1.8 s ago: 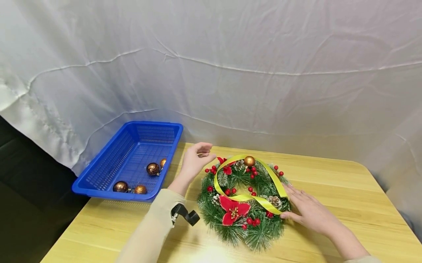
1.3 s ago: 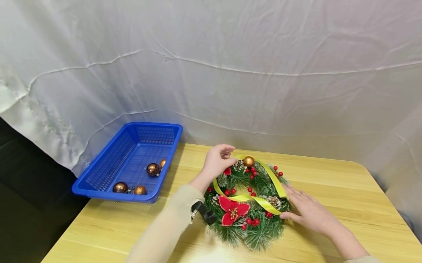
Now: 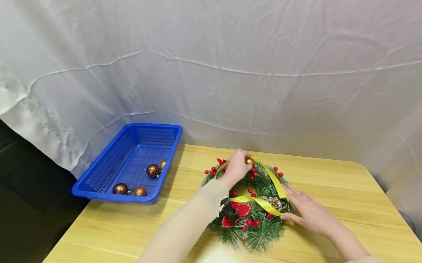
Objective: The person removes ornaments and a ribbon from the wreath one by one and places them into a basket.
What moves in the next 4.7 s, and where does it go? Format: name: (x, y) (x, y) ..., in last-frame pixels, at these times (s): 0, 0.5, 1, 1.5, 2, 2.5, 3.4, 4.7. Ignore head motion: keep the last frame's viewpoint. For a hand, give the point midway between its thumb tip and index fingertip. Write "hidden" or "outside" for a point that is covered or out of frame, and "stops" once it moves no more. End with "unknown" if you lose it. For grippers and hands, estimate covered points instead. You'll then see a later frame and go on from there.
small gold ball ornament: (249, 161) (248, 159) (240, 147) (217, 141) (192, 140) (169, 141) (141, 150) (142, 181)
left hand: (254, 160) (251, 157) (242, 145) (219, 140) (194, 138) (170, 140) (141, 147) (135, 161)

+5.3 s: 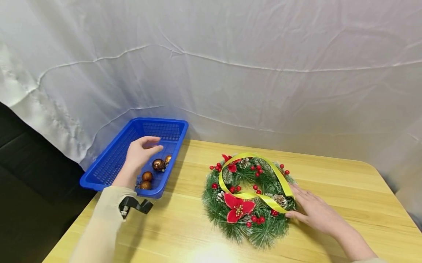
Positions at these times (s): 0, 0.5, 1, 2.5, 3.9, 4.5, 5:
yellow satin ribbon: (247, 195) (247, 195) (247, 195) (244, 194) (235, 190) (233, 185) (231, 168)
left hand: (163, 143) (205, 146) (230, 159) (227, 166) (226, 165) (221, 159) (211, 149)

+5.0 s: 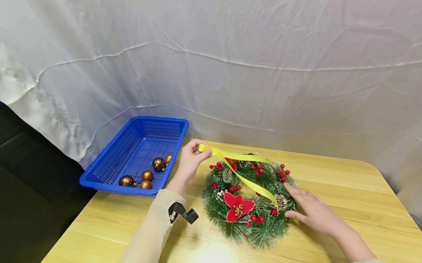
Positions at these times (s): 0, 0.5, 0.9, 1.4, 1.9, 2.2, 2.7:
yellow satin ribbon: (231, 168) (209, 148) (187, 149) (155, 147) (138, 151) (127, 165) (135, 174)
left hand: (211, 148) (185, 137) (159, 137) (130, 140) (104, 151) (102, 156) (132, 161)

